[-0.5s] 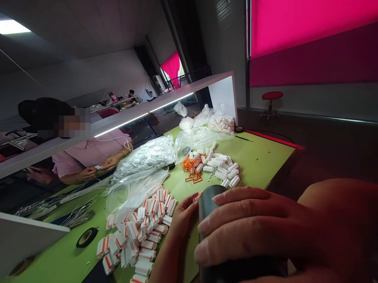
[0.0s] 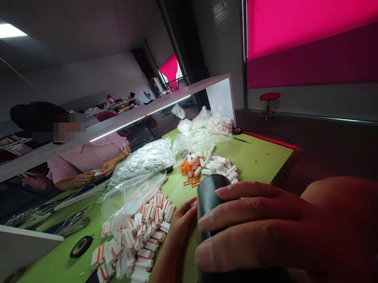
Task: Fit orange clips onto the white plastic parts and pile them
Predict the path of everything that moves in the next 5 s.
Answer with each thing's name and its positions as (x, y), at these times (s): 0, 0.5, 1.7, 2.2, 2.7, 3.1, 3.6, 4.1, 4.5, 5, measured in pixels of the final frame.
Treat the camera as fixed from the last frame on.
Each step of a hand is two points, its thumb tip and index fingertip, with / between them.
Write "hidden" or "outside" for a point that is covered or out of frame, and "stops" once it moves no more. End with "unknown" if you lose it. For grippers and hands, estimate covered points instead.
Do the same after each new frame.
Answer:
black tumbler: (221, 224) (234, 183) (236, 136) (231, 137) stops
white plastic part: hidden (197, 199) (188, 196) hidden hidden hidden hidden hidden hidden hidden
orange clip: hidden hidden hidden hidden hidden (188, 193) (191, 180) (192, 194) (191, 202) (192, 204)

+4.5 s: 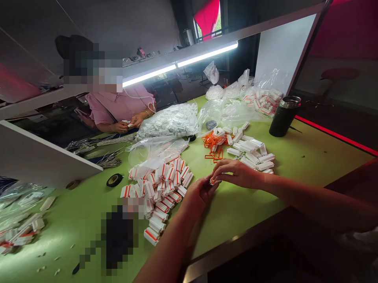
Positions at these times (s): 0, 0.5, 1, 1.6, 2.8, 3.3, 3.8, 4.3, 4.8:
white plastic part: (214, 180) (214, 181) (212, 177) (211, 173) (211, 171) (211, 173) (213, 174) (216, 180) (217, 182)
orange clip: (213, 179) (213, 181) (212, 177) (211, 172) (211, 171) (211, 173) (213, 174) (216, 180) hidden
left hand: (209, 177)/(214, 174) (211, 180)/(215, 174) (208, 179)/(209, 172) (211, 178)/(209, 170) (210, 177)/(208, 169) (210, 179)/(209, 171) (212, 179)/(210, 171) (216, 186)/(209, 165) (217, 187)/(207, 163)
right hand: (216, 178)/(214, 183) (217, 178)/(213, 181) (217, 176)/(214, 175) (220, 170)/(220, 170) (220, 168)/(220, 169) (220, 168)/(220, 170) (220, 169)/(218, 168) (218, 176)/(217, 178) (216, 181)/(214, 183)

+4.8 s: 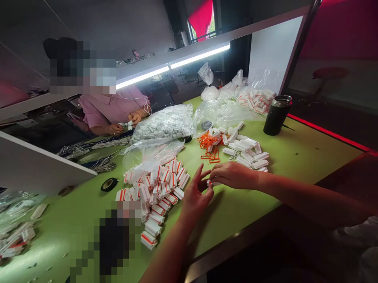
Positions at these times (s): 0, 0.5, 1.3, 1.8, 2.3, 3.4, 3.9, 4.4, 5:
white plastic part: (213, 182) (211, 183) (207, 173) (206, 175) (188, 170) hidden hidden hidden hidden
orange clip: hidden hidden (207, 173) (206, 175) (188, 169) hidden hidden hidden hidden
bunch of orange clips: (209, 144) (209, 144) (209, 144) (209, 144) (209, 144) (210, 153) (222, 169) stops
left hand: (213, 187)/(203, 163) (215, 187)/(205, 163) (205, 181)/(203, 171) (203, 182)/(203, 172) (188, 175)/(186, 167) (194, 173)/(194, 165) (197, 175)/(194, 165) (213, 186)/(217, 179) (210, 181)/(209, 174)
right hand: (211, 181)/(210, 183) (211, 180)/(212, 182) (215, 170)/(208, 166) (213, 173)/(208, 168) (224, 153)/(218, 152) (214, 160)/(214, 158) (220, 152)/(225, 155) (220, 156)/(223, 155) (221, 159)/(223, 159)

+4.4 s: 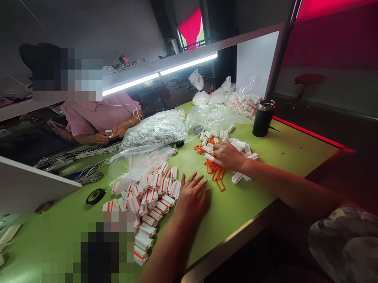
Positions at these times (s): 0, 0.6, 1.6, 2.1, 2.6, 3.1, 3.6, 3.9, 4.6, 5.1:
white plastic part: (210, 157) (209, 161) (201, 181) (203, 179) (206, 182) (205, 182) (205, 183) (205, 184) (202, 177) (198, 180)
orange clip: hidden hidden hidden (207, 167) (206, 181) (205, 182) (205, 182) (204, 184) (202, 177) (198, 179)
left hand: (206, 190)/(210, 182) (203, 185)/(202, 178) (199, 186)/(197, 179) (196, 179)/(199, 178) (199, 179)/(203, 179) (203, 184)/(203, 181) (203, 185)/(203, 181) (203, 185)/(204, 182) (199, 181)/(199, 178) (196, 183)/(196, 180)
right hand: (213, 159)/(215, 158) (213, 162)/(215, 162) (215, 165)/(216, 167) (208, 167)/(210, 171) (208, 176)/(212, 178) (208, 178)/(213, 180) (209, 179)/(213, 181) (208, 179)/(212, 181) (210, 174)/(211, 175) (209, 173)/(209, 173)

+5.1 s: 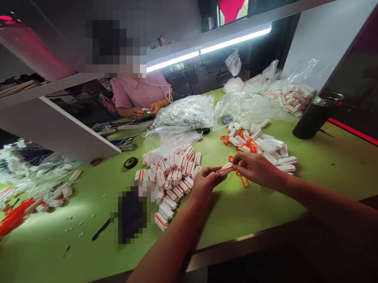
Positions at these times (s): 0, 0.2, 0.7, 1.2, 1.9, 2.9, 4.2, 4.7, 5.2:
white plastic part: (226, 170) (229, 169) (228, 169) (228, 168) (233, 177) (233, 179) hidden hidden hidden
orange clip: (226, 169) (229, 169) (228, 169) (228, 168) (233, 176) (232, 179) hidden hidden hidden
white plastic part: hidden hidden hidden hidden hidden hidden (242, 154) (233, 170) (234, 171)
left hand: (224, 172)/(223, 169) (224, 174)/(223, 170) (224, 173)/(222, 170) (223, 173)/(222, 169) (229, 173)/(228, 170) (232, 178)/(230, 173) (219, 171)/(222, 166) (228, 173)/(226, 168) (229, 173)/(226, 171)
right hand: (238, 165)/(238, 166) (237, 166)/(238, 166) (236, 166)/(238, 165) (238, 167)/(236, 163) (236, 176)/(234, 175) (233, 176)/(233, 179) (241, 157)/(244, 154) (235, 171)/(232, 170) (236, 162)/(234, 161)

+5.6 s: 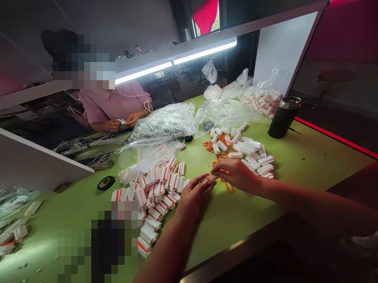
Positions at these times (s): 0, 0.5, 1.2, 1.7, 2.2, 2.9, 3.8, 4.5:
white plastic part: (211, 178) (211, 179) (210, 181) (208, 175) (208, 177) (208, 178) (216, 185) (218, 186)
orange clip: (211, 177) (210, 179) (209, 179) (208, 175) (208, 177) (208, 178) (216, 183) (218, 184)
right hand: (214, 172)/(213, 174) (214, 174)/(212, 176) (213, 177)/(210, 176) (219, 173)/(217, 174) (216, 174)/(214, 171) (216, 175)/(216, 176) (215, 182)/(216, 181) (214, 180)/(217, 182)

